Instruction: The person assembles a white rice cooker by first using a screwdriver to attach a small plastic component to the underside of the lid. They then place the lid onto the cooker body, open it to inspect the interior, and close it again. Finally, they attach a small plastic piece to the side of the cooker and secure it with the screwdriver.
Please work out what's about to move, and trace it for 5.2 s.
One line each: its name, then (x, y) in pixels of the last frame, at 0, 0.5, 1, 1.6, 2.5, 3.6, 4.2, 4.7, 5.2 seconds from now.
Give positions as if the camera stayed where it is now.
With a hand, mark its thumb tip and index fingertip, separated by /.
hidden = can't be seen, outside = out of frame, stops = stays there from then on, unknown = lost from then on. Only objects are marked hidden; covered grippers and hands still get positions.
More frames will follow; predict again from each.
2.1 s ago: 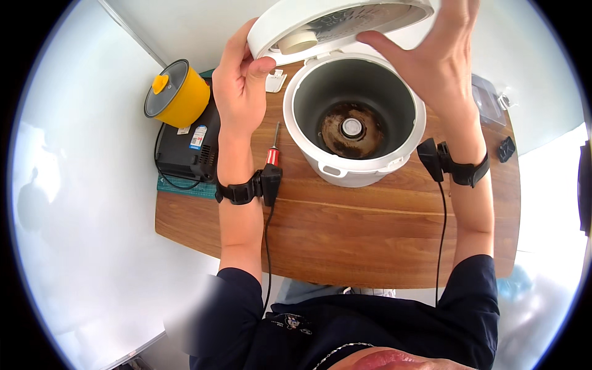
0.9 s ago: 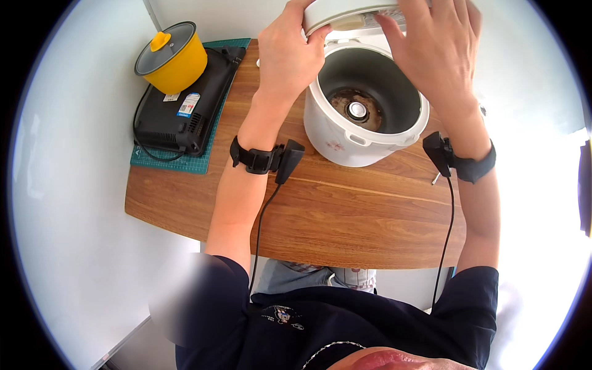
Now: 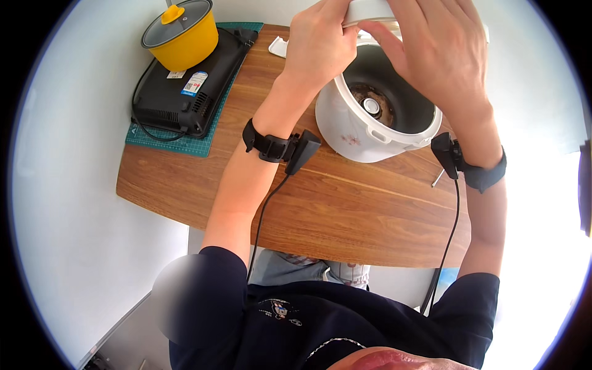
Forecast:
white outer lid cover with handle: (398, 13) (400, 14) (393, 17) (388, 18) (391, 17) (401, 56) (405, 78) (430, 64) (452, 74)
inner lid with metal plate and steam vent: (390, 27) hidden hidden hidden hidden (399, 71) (392, 107) (396, 86) (396, 91)
left hand: (358, 19)/outside (367, 35)/(359, 12) (365, 33)/(360, 21) (362, 37)/(370, 16) (364, 34)/(367, 13) (357, 39)/(371, 22) (358, 63)/(375, 23) (359, 59)/(358, 11) (333, 69)/(366, 59)
right hand: (377, 19)/outside (368, 20)/(383, 5) (369, 25)/(377, 5) (367, 23)/(370, 3) (368, 23)/(373, 1) (416, 74)/(411, 22) (411, 144)/(437, 71) (473, 77)/(463, 55) (489, 89)/(478, 67)

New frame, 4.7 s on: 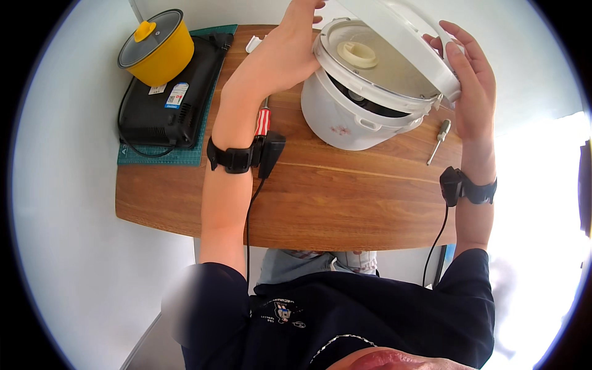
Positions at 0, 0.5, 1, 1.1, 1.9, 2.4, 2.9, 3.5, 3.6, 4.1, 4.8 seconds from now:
white outer lid cover with handle: (407, 39) (432, 46) (442, 41) (444, 43) (452, 31) (446, 37) (453, 37) (454, 36) (455, 36) (447, 38) (378, 60)
left hand: (335, 45)/outside (311, 60)/(341, 44) (340, 60)/(353, 47) (343, 67)/(352, 52) (354, 72)/(338, 52) (347, 72)/(341, 50) (345, 72)/(339, 54) (341, 67)/(339, 50) (326, 49)/(330, 37) (336, 53)/(340, 44) (291, 19)/(297, 20)
right hand: (453, 45)/(440, 25) (472, 55)/(458, 36) (459, 63)/(465, 45) (464, 62)/(467, 45) (454, 70)/(472, 59) (485, 65)/(475, 43) (487, 74)/(477, 55) (460, 70)/(476, 60) (456, 72)/(474, 63) (479, 70)/(469, 52) (432, 67)/(422, 46)

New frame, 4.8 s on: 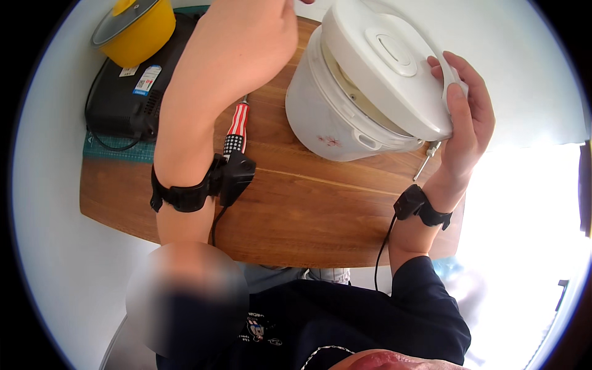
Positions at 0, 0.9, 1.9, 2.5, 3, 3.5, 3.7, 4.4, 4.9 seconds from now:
white outer lid cover with handle: (390, 63) (376, 76) (383, 82) (380, 83) (388, 70) (380, 68) (378, 70) (375, 73) (377, 75)
left hand: outside (364, 26)/(322, 27) (356, 31)/(340, 7) (347, 11)/outside outside outside outside stops
right hand: (454, 86)/(447, 58) (440, 93)/(435, 63) (430, 103)/(430, 70) (435, 103)/(434, 62) (447, 99)/(444, 60) (430, 96)/(423, 56) (429, 95)/(420, 54) (428, 100)/(419, 56) (430, 116)/(437, 65)

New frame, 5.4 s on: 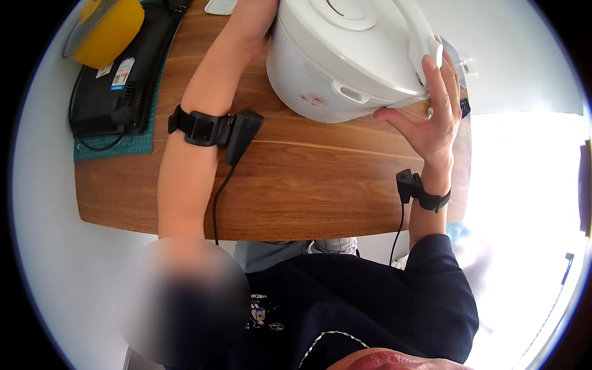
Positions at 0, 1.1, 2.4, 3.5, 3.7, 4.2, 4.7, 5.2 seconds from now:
white outer lid cover with handle: (359, 32) (359, 31) (463, 28) (428, 15) (442, 16) outside outside outside
inner lid with metal plate and steam vent: hidden hidden (390, 30) (408, 52) (411, 47) (408, 36) (397, 25) (380, 8)
left hand: outside outside (389, 90)/(399, 68) (380, 52)/(394, 37) (388, 47)/(397, 31) (397, 39)/(392, 16) (347, 18)/outside unknown
right hand: (374, 112)/(414, 54) (391, 110)/(422, 52) (492, 26)/(474, 2) (500, 35)/(475, 1) (482, 86)/(489, 1) (432, 24)/(474, 1) (441, 16)/(480, 1) (439, 10)/outside

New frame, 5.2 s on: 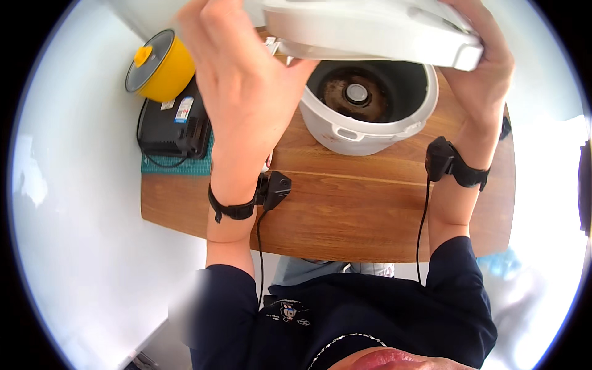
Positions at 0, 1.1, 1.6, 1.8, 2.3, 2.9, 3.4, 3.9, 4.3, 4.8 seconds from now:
white outer lid cover with handle: (372, 26) (358, 2) outside outside outside outside outside outside stops
inner lid with metal plate and steam vent: (356, 53) (358, 19) (345, 8) (363, 7) (356, 8) (351, 3) (356, 6) (358, 6) hidden hidden
left hand: (294, 19)/outside (292, 29)/(277, 1) (286, 24)/(270, 3) (286, 22)/outside (278, 30)/(259, 6) (275, 27)/(253, 6) (276, 22)/(256, 7) (271, 21)/(256, 7) stops
right hand: (416, 32)/outside (448, 51)/outside (472, 110)/outside (433, 29)/outside (466, 23)/outside (456, 9)/outside (449, 15)/outside (442, 25)/outside (445, 30)/outside (448, 28)/outside

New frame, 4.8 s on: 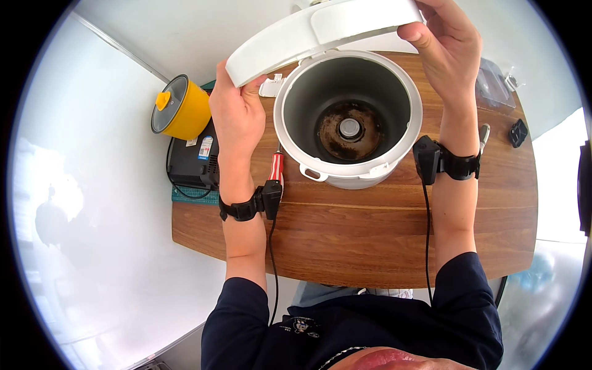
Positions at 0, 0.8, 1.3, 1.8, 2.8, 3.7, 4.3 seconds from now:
white outer lid cover with handle: (320, 28) (309, 4) (316, 4) (318, 3) (315, 8) (304, 8) (312, 13)
white rice cooker body: (348, 119) (343, 136) (341, 149) (341, 155) stops
left hand: (258, 70)/(246, 62) (247, 57)/(244, 43) (243, 45)/(254, 33) (242, 45)/(250, 21) (250, 44)/(255, 30) (259, 37)/(257, 28) (306, 64)/(296, 35)
right hand: (398, 45)/outside (402, 13)/outside outside outside outside outside outside

